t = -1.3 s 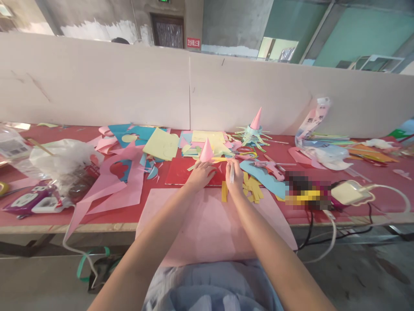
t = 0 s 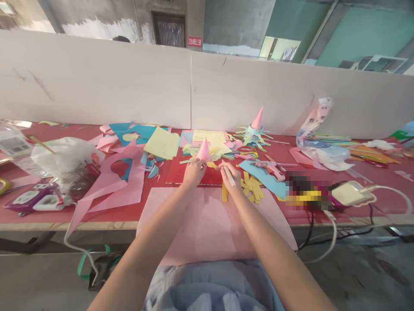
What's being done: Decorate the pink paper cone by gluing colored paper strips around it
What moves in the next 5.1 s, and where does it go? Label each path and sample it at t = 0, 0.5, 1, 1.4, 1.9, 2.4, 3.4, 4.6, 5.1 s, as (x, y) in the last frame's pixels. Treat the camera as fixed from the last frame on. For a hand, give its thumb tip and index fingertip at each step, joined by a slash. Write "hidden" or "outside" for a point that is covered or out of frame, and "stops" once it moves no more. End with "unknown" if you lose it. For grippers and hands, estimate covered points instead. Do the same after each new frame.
white glue pen: (230, 176) (230, 176) (233, 176) (231, 175) (235, 173) (234, 167) (234, 171) (220, 173) (218, 178)
left hand: (204, 166)/(207, 166) (197, 167)/(203, 166) (196, 167)/(203, 165) (202, 167)/(208, 165) (208, 169)/(212, 168) (209, 171)/(212, 169) (189, 164)/(192, 160) (197, 164)/(201, 162) (198, 164)/(201, 162)
right hand: (223, 168)/(220, 167) (220, 168)/(216, 167) (223, 165)/(217, 165) (222, 164)/(218, 165) (226, 162)/(220, 166) (223, 162)/(224, 170) (224, 161)/(220, 164) (210, 169)/(210, 165) (206, 175)/(205, 168)

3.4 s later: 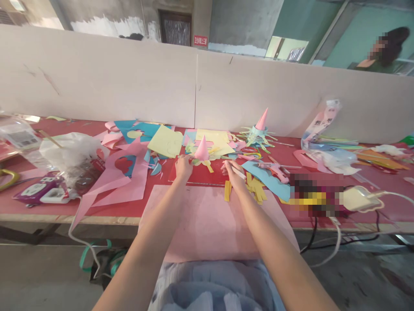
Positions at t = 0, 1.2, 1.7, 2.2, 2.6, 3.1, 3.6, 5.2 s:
white glue pen: (237, 171) (222, 173) (220, 178) (227, 175) (233, 172) (232, 169) (230, 170) (241, 168)
left hand: (191, 163)/(194, 159) (200, 163)/(204, 161) (200, 163)/(204, 161) (199, 162)/(201, 162) (204, 171)/(204, 169) (207, 174)/(205, 168) (207, 174)/(205, 171) (197, 159)/(200, 160)
right hand: (227, 161)/(223, 163) (213, 168)/(213, 165) (208, 174)/(208, 167) (216, 165)/(213, 167) (216, 165)/(218, 173) (214, 167)/(220, 175) (213, 168)/(218, 176) (239, 161)/(236, 167)

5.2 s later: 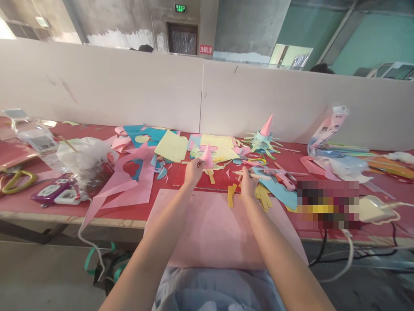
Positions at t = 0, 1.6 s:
pink paper cone with yellow and green strips: (207, 158) (215, 153)
left hand: (202, 164)/(205, 165) (216, 146)/(214, 142)

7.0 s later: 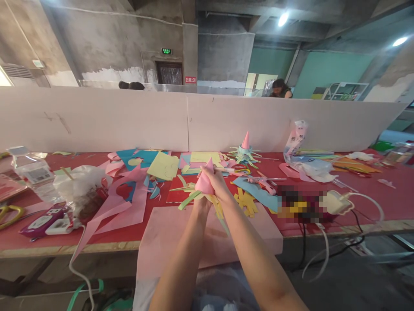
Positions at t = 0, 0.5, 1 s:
left hand: (201, 174)/(206, 170) (198, 177)/(206, 173) (204, 175)/(216, 172)
right hand: (203, 165)/(204, 170) (209, 164)/(207, 168) (226, 163)/(220, 161)

